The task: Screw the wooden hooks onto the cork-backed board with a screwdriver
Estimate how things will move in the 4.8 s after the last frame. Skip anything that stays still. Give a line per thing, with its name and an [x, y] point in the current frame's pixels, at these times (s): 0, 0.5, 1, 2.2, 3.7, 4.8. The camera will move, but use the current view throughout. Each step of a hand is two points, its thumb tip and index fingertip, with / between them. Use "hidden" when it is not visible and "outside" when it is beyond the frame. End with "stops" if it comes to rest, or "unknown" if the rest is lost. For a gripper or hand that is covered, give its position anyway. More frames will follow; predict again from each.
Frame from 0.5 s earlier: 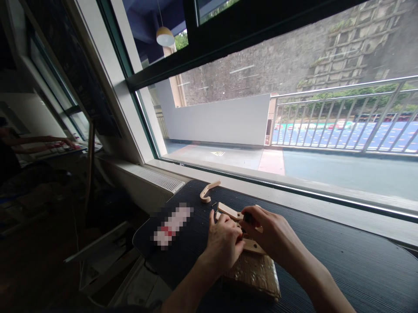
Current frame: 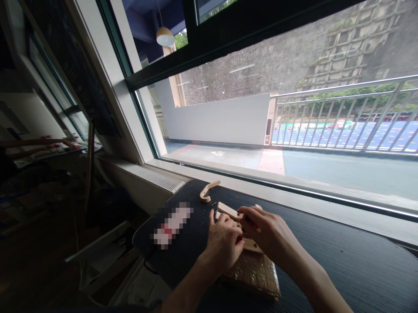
stubby black-handled screwdriver: [246, 219] [243, 217] [245, 217] [244, 220] [245, 228] [236, 222]
right hand: [243, 219]/[236, 216] [241, 220]/[234, 210] [245, 219]/[239, 209] [242, 222]/[234, 212] [251, 228]/[246, 234] [243, 226]/[236, 227]

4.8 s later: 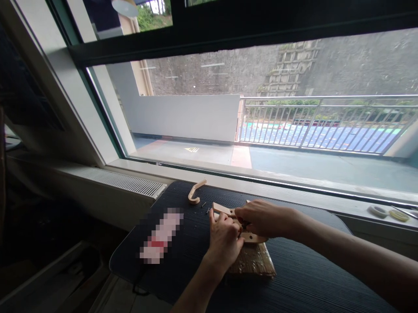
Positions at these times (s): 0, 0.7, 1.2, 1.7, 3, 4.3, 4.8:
right hand: [251, 225]/[244, 227] [248, 223]/[244, 222] [254, 220]/[250, 223] [254, 218]/[253, 225] [247, 221]/[247, 225] [250, 222]/[247, 222] [251, 222]/[250, 225]

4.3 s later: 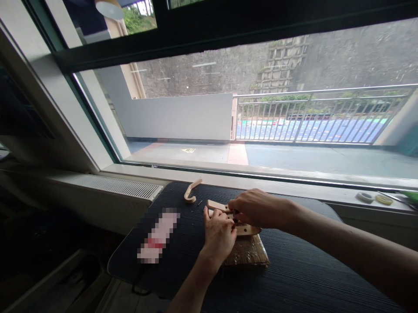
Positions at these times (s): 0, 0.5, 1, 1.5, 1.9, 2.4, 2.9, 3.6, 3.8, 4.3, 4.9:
stubby black-handled screwdriver: [236, 214] [236, 214] [236, 215] [237, 217] [237, 215] [238, 215] [239, 215] [249, 212] [248, 210] [247, 204] [246, 205]
left hand: [236, 227]/[235, 228] [237, 230]/[235, 230] [238, 232]/[236, 229] [237, 232]/[235, 230] [238, 232]/[236, 230] [238, 232]/[235, 231] [237, 236]/[237, 231] [230, 216]/[230, 204] [226, 222]/[228, 213] [244, 226]/[246, 222] [246, 222]/[245, 224]
right hand: [240, 214]/[238, 214] [242, 214]/[241, 217] [242, 214]/[240, 218] [245, 216]/[240, 219] [242, 216]/[240, 216] [242, 216]/[243, 218] [240, 216]/[239, 216] [253, 213]/[248, 213] [251, 211]/[246, 210] [250, 207]/[244, 205] [250, 207]/[244, 205]

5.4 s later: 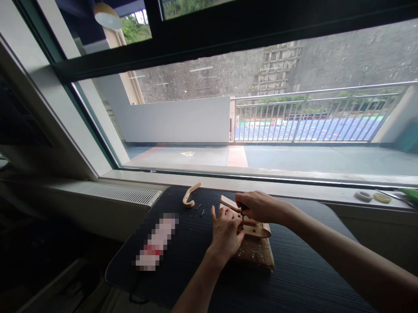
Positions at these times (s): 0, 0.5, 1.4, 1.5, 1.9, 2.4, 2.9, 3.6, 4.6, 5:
right hand: [245, 210]/[241, 209] [246, 213]/[239, 209] [246, 210]/[239, 206] [247, 210]/[241, 209] [243, 208]/[243, 209] [244, 206]/[247, 211] [246, 212]/[247, 215] [245, 208]/[248, 213] [248, 212]/[243, 208] [243, 207]/[245, 210]

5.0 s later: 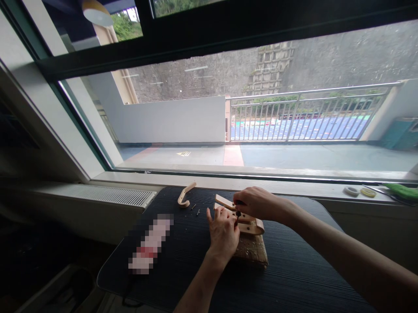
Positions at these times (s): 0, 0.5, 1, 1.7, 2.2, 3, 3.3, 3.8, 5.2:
stubby black-handled screwdriver: [238, 210] [239, 210] [241, 216] [245, 221] [240, 213] [237, 211] [237, 212] [237, 212] [239, 215]
right hand: [236, 205]/[238, 208] [239, 207]/[240, 210] [239, 210]/[242, 213] [246, 217]/[248, 221] [240, 207]/[241, 210] [240, 208]/[238, 211] [242, 210]/[240, 215] [239, 208]/[239, 212] [239, 211]/[241, 215]

